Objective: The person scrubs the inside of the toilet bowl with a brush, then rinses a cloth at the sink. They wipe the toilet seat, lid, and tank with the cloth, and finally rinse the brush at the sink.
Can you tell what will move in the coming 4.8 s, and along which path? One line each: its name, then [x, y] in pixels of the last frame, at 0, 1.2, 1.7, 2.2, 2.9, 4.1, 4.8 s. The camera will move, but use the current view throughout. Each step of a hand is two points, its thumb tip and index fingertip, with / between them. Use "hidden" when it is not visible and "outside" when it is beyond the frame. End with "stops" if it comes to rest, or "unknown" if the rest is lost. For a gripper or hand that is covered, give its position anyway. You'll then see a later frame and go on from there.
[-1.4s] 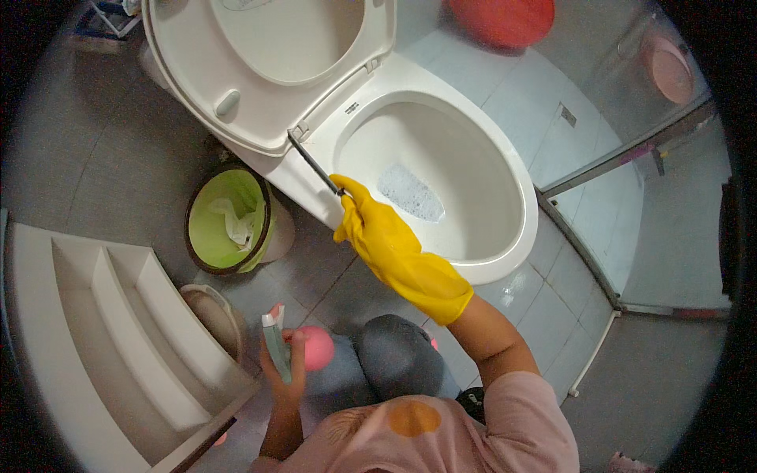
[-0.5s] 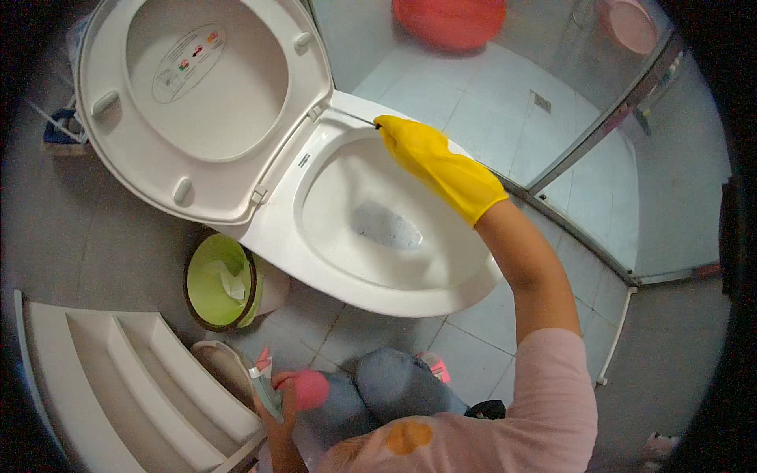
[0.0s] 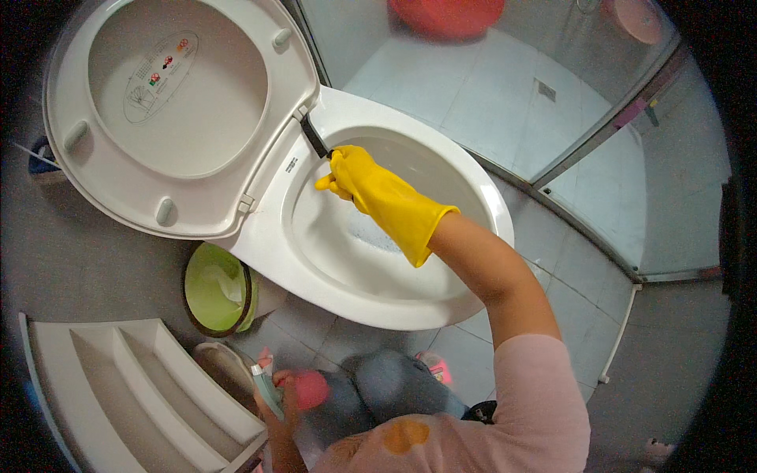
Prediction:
narrow black cleaning brush: [319, 143] [423, 172] [433, 190] [398, 161] [300, 152] [306, 145] [319, 150]
pink spray bottle: [300, 389] [360, 192] [351, 188] [350, 211] [268, 404] [281, 397] [289, 402]
left hand: [286, 376]/[268, 357] [335, 140]/[329, 150] [333, 130]/[322, 144] [340, 152]/[328, 152] [220, 395]/[208, 376] [248, 389]/[236, 379] [265, 394]/[250, 387]
right hand: [332, 161]/[325, 162] [450, 190]/[426, 186] [462, 204]/[438, 198] [425, 171]/[408, 165] [305, 161]/[302, 152] [317, 187]/[317, 162] [331, 167]/[327, 161]

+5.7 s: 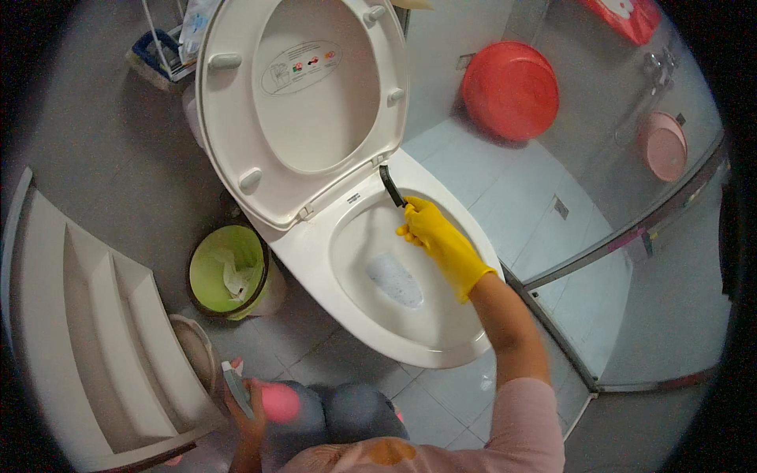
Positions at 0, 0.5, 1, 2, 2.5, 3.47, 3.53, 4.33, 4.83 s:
narrow black cleaning brush: [395, 193] [375, 192] [333, 226] [335, 239] [318, 232] [311, 347] [285, 351] [52, 379] hidden
right hand: [408, 209]/[400, 201] [377, 208]/[376, 200] [376, 255]/[359, 236] [368, 265]/[358, 247] [347, 254]/[338, 240] [375, 397]/[365, 353] [357, 413]/[348, 358] unknown

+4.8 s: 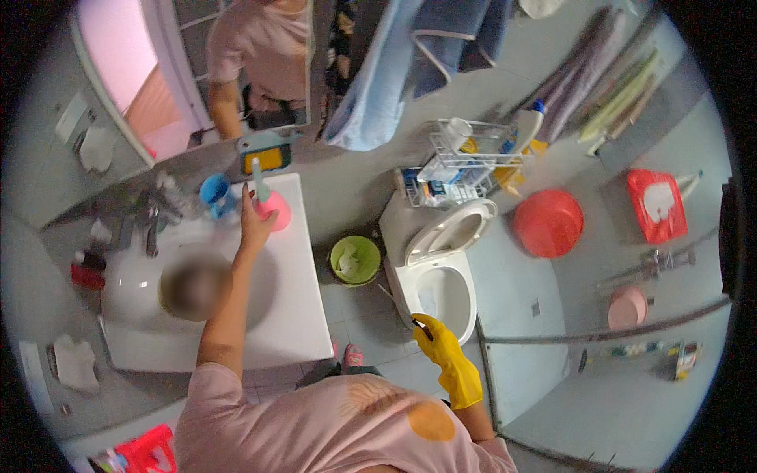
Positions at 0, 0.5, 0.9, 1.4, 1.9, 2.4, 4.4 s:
narrow black cleaning brush: [406, 312] [267, 307] [247, 288] [227, 306] [250, 298] [296, 288] [288, 295]
pale pink cloth: [201, 287] [201, 287] [201, 287] [201, 287] [201, 287] [201, 287] [166, 296]
left hand: [273, 214]/[249, 190] [223, 372]/[219, 368] [176, 381]/[175, 377] [167, 356]/[167, 352] [172, 355]/[173, 351] [186, 353]/[187, 347] [135, 279]/[141, 277]
right hand: [416, 333]/[417, 320] [287, 313]/[284, 306] [247, 295]/[249, 289] [237, 316]/[232, 308] [271, 319]/[268, 307] [313, 309]/[313, 296] [179, 299]/[185, 285]

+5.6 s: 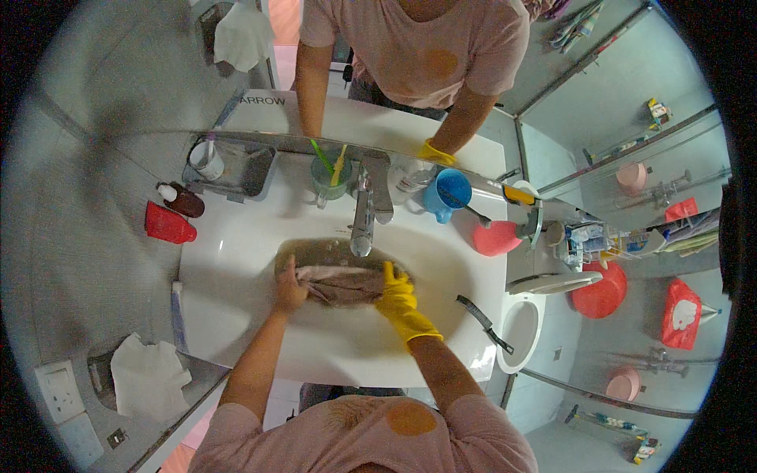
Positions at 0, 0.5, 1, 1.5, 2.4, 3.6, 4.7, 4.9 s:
pale pink cloth: [341, 285] [331, 270] [334, 278] [324, 269] [332, 281] [338, 280] [336, 266] [332, 288]
left hand: [299, 275]/[283, 253] [315, 260]/[337, 263] [315, 287]/[302, 264] [316, 257]/[333, 261] [329, 283]/[332, 264] [344, 316]/[339, 299] [343, 262]/[333, 262] [309, 253]/[339, 261]
right hand: [366, 295]/[377, 260] [308, 299]/[312, 288] [372, 289]/[378, 263] [315, 299]/[313, 281] [376, 293]/[384, 279] [342, 283]/[327, 278] [319, 290]/[324, 288] [331, 299]/[317, 306]

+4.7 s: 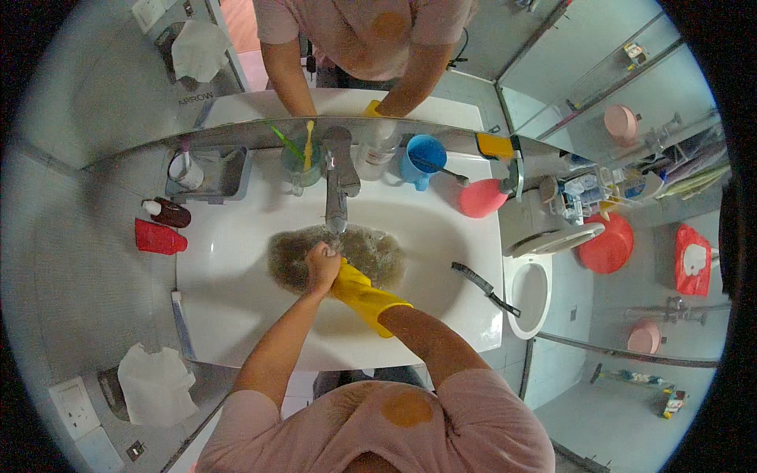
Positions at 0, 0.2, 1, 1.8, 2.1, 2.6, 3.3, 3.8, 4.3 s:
pale pink cloth: [331, 254] [329, 274] [347, 279] [376, 296] [378, 294] [382, 280] [535, 388] [539, 406] [553, 348]
left hand: [336, 249]/[327, 250] [299, 244]/[329, 247] [340, 250]/[342, 269] [324, 269]/[324, 258] [335, 258]/[336, 252] [353, 273]/[353, 256] [521, 387]/[538, 387] [530, 403]/[523, 399] [557, 342]/[547, 343]
right hand: [315, 279]/[321, 277] [325, 284]/[314, 293] [325, 300]/[335, 299] [377, 310]/[394, 296] [377, 309]/[394, 298] [375, 304]/[394, 284] [553, 393]/[544, 382] [554, 410]/[548, 401] [563, 374]/[558, 375]

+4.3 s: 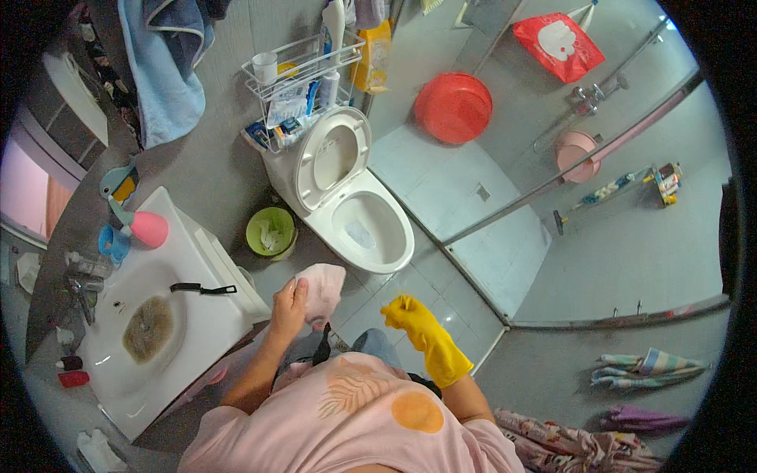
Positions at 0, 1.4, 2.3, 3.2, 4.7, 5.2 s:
pale pink cloth: [321, 292] [313, 270] [314, 213] [313, 210] [305, 218] [307, 234]
left hand: [311, 284]/[311, 290] [318, 266]/[310, 259] [332, 217]/[328, 214] [319, 212]/[320, 202] [323, 213]/[317, 215] [305, 239]/[301, 227]
right hand: [389, 304]/[388, 307] [343, 281]/[335, 275] [362, 275]/[354, 273] [359, 271]/[351, 271] [362, 270]/[354, 271] [361, 254]/[354, 253]

